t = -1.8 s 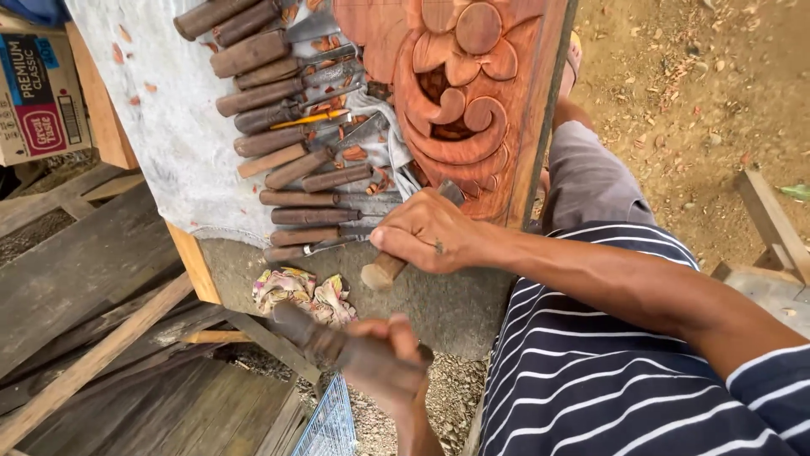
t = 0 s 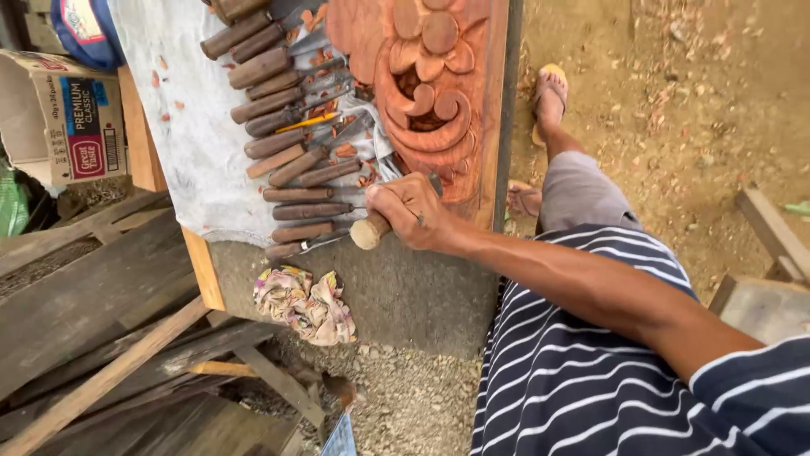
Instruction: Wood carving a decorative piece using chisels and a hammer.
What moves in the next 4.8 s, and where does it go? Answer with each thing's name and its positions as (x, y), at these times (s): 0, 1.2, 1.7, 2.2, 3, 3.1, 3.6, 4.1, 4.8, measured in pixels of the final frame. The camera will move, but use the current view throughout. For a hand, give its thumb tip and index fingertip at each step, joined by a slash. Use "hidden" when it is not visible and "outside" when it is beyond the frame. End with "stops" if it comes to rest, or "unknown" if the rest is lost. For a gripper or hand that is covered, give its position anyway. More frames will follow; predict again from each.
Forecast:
claw hammer with dark wooden handle: hidden (417, 345) (358, 294) (257, 224) (271, 233) (298, 235) (369, 214) (370, 204) (358, 225)
wide chisel with wooden handle: (392, 213) (466, 125) (509, 115) (479, 131) hidden hidden hidden hidden hidden
left hand: (265, 441)/(259, 438) (439, 333)/(426, 335) (381, 293)/(371, 292) (283, 233)/(211, 201) (289, 255)/(266, 255) (312, 254)/(293, 258) (381, 220)/(387, 201) (374, 188)/(382, 178) (372, 230)/(358, 227)
right hand: (374, 192)/(391, 215) (447, 143)/(456, 127) (474, 153)/(478, 132) (438, 152)/(449, 137) (441, 145)/(453, 136) (423, 150)/(434, 141) (405, 193)/(420, 173) (492, 189)/(503, 159) (430, 184)/(433, 158)

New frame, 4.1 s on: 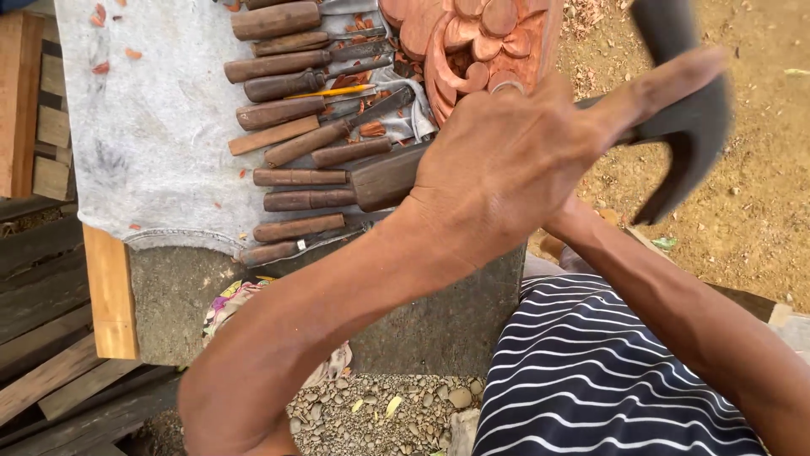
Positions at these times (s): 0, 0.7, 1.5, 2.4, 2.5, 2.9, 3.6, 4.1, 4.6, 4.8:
claw hammer with dark wooden handle: (576, 127) (613, 125) (548, 99) (594, 122) (511, 155) (532, 116) (398, 199) (416, 328) (431, 315) (434, 315)
wide chisel with wooden handle: hidden hidden hidden hidden hidden hidden (576, 61) (676, 102) (603, 55) (569, 59)
left hand: (563, 119)/(684, 54) (594, 149)/(705, 84) (519, 101)/(616, 23) (564, 129)/(635, 70) (551, 141)/(618, 84) (536, 104)/(631, 30) (416, 217)/(379, 139) (430, 323)/(399, 291) (440, 315)/(411, 282) (442, 314)/(407, 285)
right hand: (569, 181)/(573, 156) (525, 165)/(532, 138) (500, 149)/(506, 137) (492, 192)/(492, 152) (490, 190)/(493, 149) (483, 181)/(494, 138) (538, 78)/(524, 69) (630, 136)/(619, 129) (568, 92)/(559, 83) (552, 86)/(547, 79)

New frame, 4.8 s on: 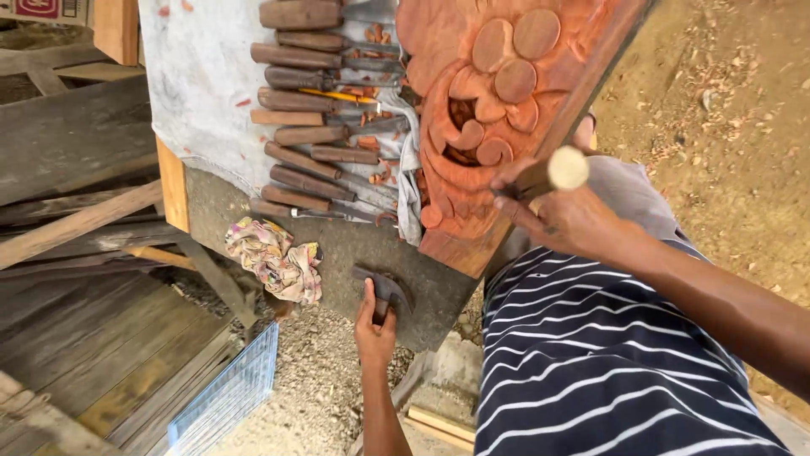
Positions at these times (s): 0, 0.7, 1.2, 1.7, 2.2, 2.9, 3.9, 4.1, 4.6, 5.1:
claw hammer with dark wooden handle: (381, 308) (379, 308) (326, 289) (258, 360) (314, 367) (357, 347) (360, 288) (382, 314) (389, 257) (384, 268)
wide chisel with wooden handle: (534, 181) (548, 178) (509, 224) hidden hidden hidden hidden hidden (541, 174) (532, 186)
left hand: (390, 309)/(369, 277) (388, 314)/(365, 281) (343, 298)/(308, 257) (283, 339)/(207, 334) (330, 380)/(304, 427) (363, 344)/(357, 385) (384, 319)/(376, 326) (384, 302)/(395, 323) (414, 262)/(435, 261) (389, 249)/(420, 274)
right hand: (502, 202)/(502, 193) (499, 201)/(505, 186) (466, 212)/(481, 202) (409, 218)/(419, 200) (332, 203)/(343, 186) (432, 145)/(446, 135) (409, 263)/(430, 262) (430, 250)/(450, 252) (492, 204)/(511, 186) (461, 228)/(480, 191)

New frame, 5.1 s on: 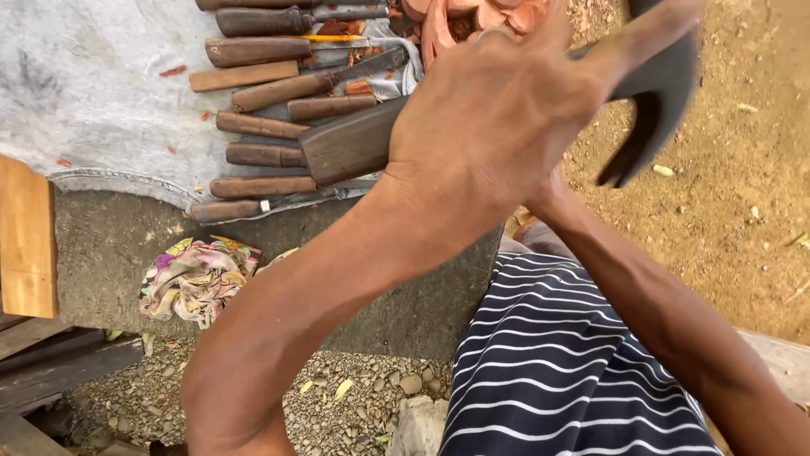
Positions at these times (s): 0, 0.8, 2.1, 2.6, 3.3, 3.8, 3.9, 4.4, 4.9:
claw hammer with dark wooden handle: (544, 95) (367, 201) (379, 310) (392, 311) (395, 290) (457, 235) (507, 213) (532, 132) (665, 0)
wide chisel with wooden handle: (578, 72) (598, 67) (542, 64) (562, 62) (528, 81) (517, 87) (519, 78) hidden hidden
left hand: (544, 73)/outside (385, 210)/(352, 141) (400, 298)/(363, 298) (406, 317)/(380, 306) (430, 300)/(390, 280) (485, 259)/(440, 218) (519, 244)/(469, 176) (540, 138)/(608, 30) (632, 63)/outside
right hand: (487, 164)/(503, 116) (556, 82)/(551, 73) (533, 109)/(527, 97) (528, 110)/(518, 98) (490, 125)/(490, 121) (488, 128)/(487, 114) (491, 139)/(483, 119) (487, 148)/(482, 121) (478, 149)/(467, 116)

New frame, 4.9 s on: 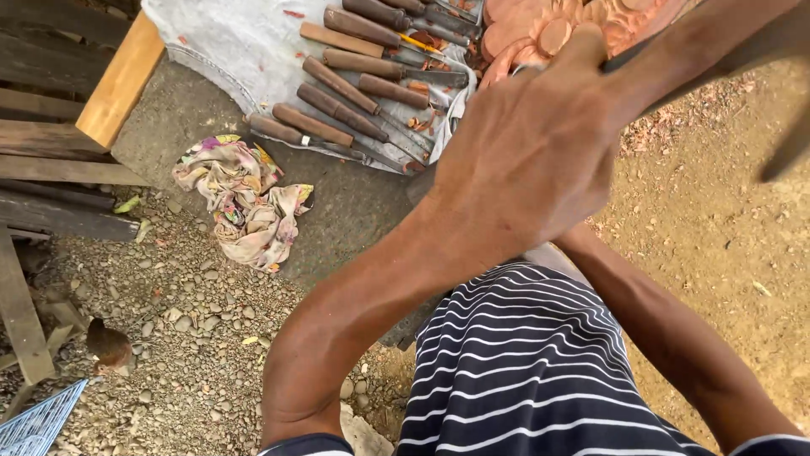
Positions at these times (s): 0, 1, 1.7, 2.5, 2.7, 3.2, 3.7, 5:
claw hammer with dark wooden handle: (620, 82) (486, 149) (503, 155) (604, 88) (590, 106) (630, 94) (614, 79) (570, 114)
wide chisel with wooden handle: hidden hidden hidden (562, 131) hidden hidden hidden (539, 138)
left hand: (596, 125)/(712, 24) (495, 176)/(547, 86) (495, 166)/(571, 109) (529, 120)/(624, 26) (541, 132)/(627, 34) (586, 134)/(652, 60) (575, 105)/(681, 28) (527, 152)/(612, 60)
right hand: (488, 186)/(493, 158) (495, 165)/(493, 150) (499, 170)/(503, 153) (492, 171)/(492, 147) (490, 175)/(489, 150) (482, 182)/(481, 154) (470, 182)/(474, 146) (482, 181)/(494, 134)

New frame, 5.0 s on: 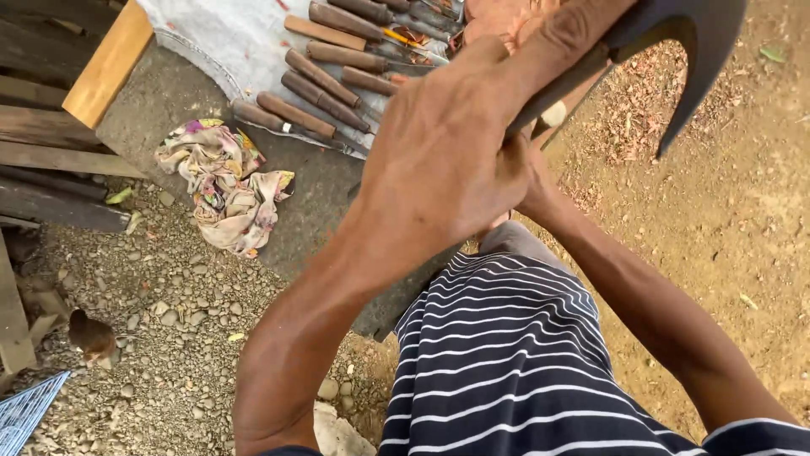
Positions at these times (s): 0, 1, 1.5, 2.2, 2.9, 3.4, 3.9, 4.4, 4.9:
claw hammer with dark wooden handle: (557, 86) (469, 166) (332, 313) (313, 271) (376, 264) (344, 279) (353, 270) (366, 247) (409, 179)
wide chisel with wooden handle: (538, 127) (467, 159) (421, 179) (428, 204) (436, 204) (485, 202) (479, 244) (523, 142) (517, 133)
left hand: (514, 129)/(599, 24) (484, 187)/(528, 106) (354, 305)/(330, 298) (347, 265)/(327, 267) (389, 269)/(351, 238) (373, 272)/(362, 274) (381, 270)/(320, 236) (396, 261)/(340, 218) (418, 201)/(373, 142)
right hand: (479, 168)/(493, 122) (475, 176)/(480, 138) (401, 206)/(399, 181) (402, 236)/(406, 210) (418, 226)/(417, 212) (441, 236)/(444, 191) (449, 259)/(457, 225) (492, 165)/(496, 157) (481, 156)/(483, 154)

